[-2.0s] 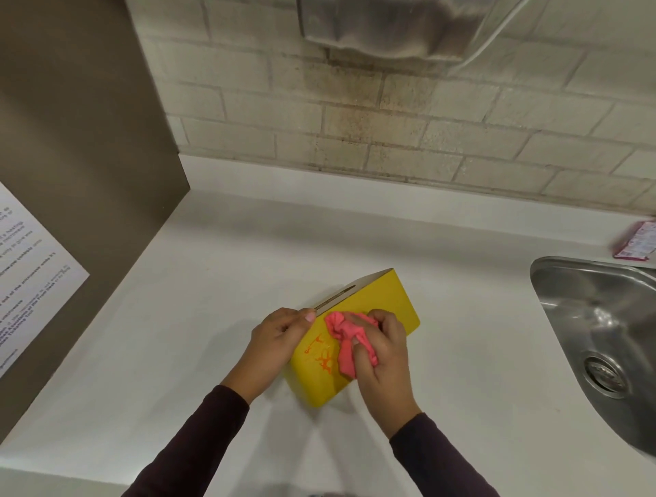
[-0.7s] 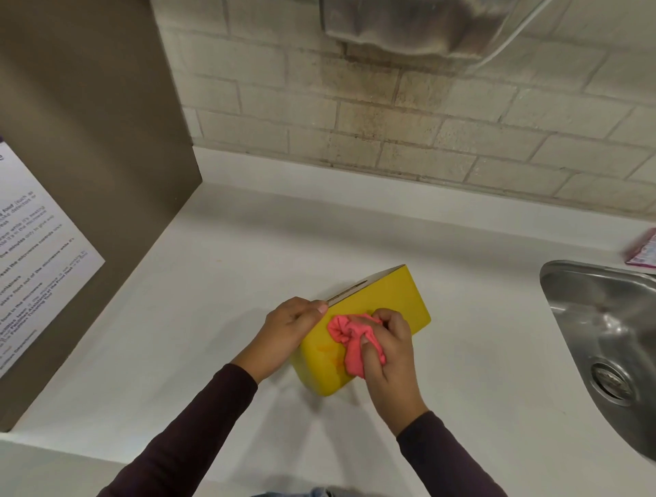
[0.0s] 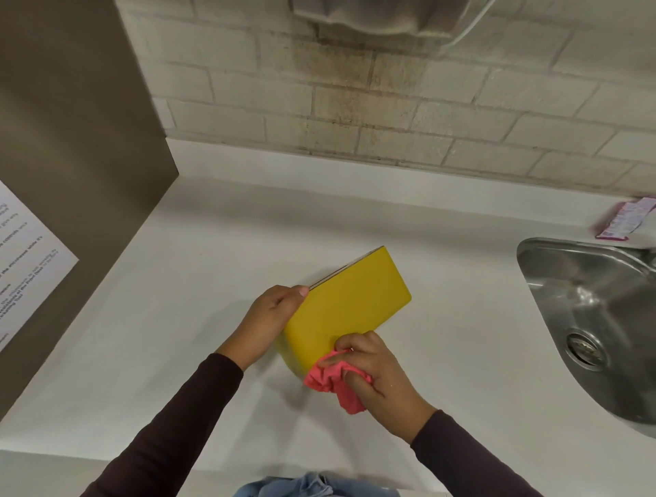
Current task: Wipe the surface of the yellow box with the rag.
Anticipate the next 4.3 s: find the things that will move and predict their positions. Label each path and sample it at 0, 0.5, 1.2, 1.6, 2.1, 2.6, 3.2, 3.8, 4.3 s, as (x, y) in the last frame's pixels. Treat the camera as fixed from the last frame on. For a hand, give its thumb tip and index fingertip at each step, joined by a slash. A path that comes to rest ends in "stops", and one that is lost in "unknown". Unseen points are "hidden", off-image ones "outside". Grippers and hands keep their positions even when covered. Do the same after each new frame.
yellow tissue box: (340, 312) (338, 311) (337, 303) (339, 310) (329, 292) (317, 275) (314, 267) stops
pink rag: (338, 379) (416, 317) (340, 384) (408, 356) (420, 343) (388, 351) (397, 316) (418, 317) (486, 301)
left hand: (303, 288)/(311, 294) (305, 287)/(302, 301) (297, 283)/(308, 293) (335, 264)/(337, 288) (352, 219)/(331, 265) (280, 234)/(298, 253) (272, 239)/(294, 249) (269, 237)/(293, 248) (268, 235)/(289, 250)
right hand: (346, 369)/(320, 365) (427, 294)/(404, 286) (339, 355)/(344, 360) (402, 325)/(372, 322) (414, 314)/(384, 295) (382, 317)/(355, 297) (414, 295)/(401, 293) (419, 278)/(427, 282) (483, 240)/(493, 246)

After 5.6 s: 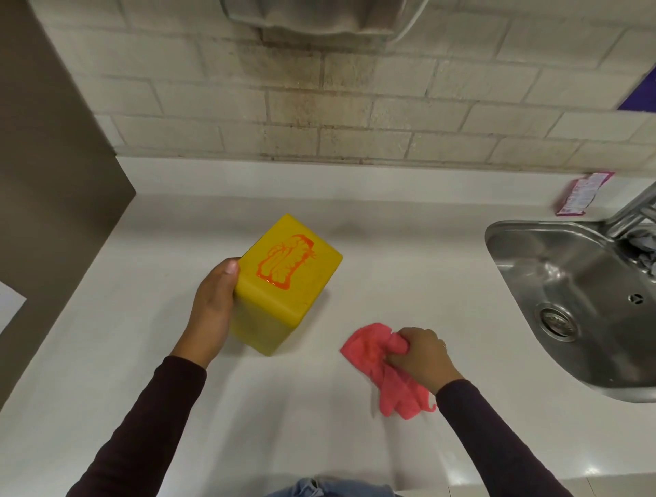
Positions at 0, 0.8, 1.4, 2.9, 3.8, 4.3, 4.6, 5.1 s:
yellow tissue box: (283, 284) (297, 309) (298, 309) (299, 309) (304, 304) (307, 305) (302, 300) (305, 296)
pink rag: (387, 371) (348, 290) (337, 286) (323, 314) (301, 327) (295, 332) (307, 347) (336, 373)
left hand: (231, 259)/(262, 264) (253, 281)/(275, 283) (250, 277)/(274, 280) (259, 281)/(282, 283) (260, 279)/(284, 282) (262, 276)/(286, 283) (253, 271)/(279, 276) (257, 271)/(278, 272)
right hand: (389, 353)/(396, 355) (359, 269)/(358, 238) (333, 295)/(330, 259) (329, 278)/(305, 274) (295, 310)/(280, 303) (278, 307)/(260, 293) (290, 338)/(271, 337) (321, 369)/(304, 373)

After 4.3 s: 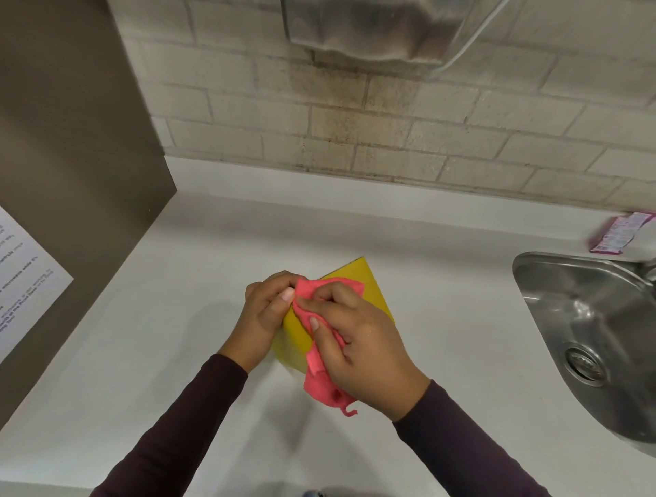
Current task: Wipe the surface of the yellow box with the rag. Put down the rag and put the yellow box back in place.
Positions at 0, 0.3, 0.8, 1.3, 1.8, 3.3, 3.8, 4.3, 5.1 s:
yellow tissue box: (330, 316) (325, 310) (328, 306) (320, 298) (315, 295) (282, 304) (278, 302) (278, 302) (294, 305)
pink rag: (324, 340) (334, 356) (360, 386) (391, 351) (376, 357) (421, 405) (594, 462) (610, 471) (581, 441)
left hand: (296, 282)/(316, 292) (287, 277)/(309, 284) (291, 277)/(310, 280) (288, 279)/(300, 278) (289, 282)/(292, 274) (362, 328)/(353, 313) (489, 384)/(494, 382) (524, 409)/(530, 406) (245, 331)/(250, 310)
right hand: (311, 314)/(294, 299) (319, 346)/(300, 342) (344, 380)/(326, 382) (408, 319)/(392, 322) (381, 319)/(367, 321) (431, 375)/(413, 374) (594, 413)/(578, 422) (575, 422)/(569, 409) (317, 346)/(320, 322)

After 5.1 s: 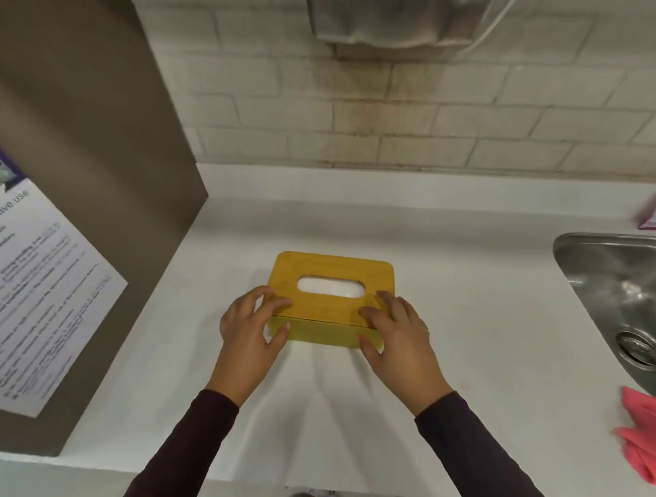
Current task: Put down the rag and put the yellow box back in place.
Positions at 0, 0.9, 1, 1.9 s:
yellow tissue box: (330, 298) (362, 251) (363, 241) (363, 217)
left hand: (288, 323)/(291, 303) (328, 261)/(333, 250) (333, 250)/(337, 241) (333, 219)/(338, 210)
right hand: (358, 335)/(360, 312) (398, 269)/(390, 257) (398, 257)/(392, 246) (397, 224)/(390, 217)

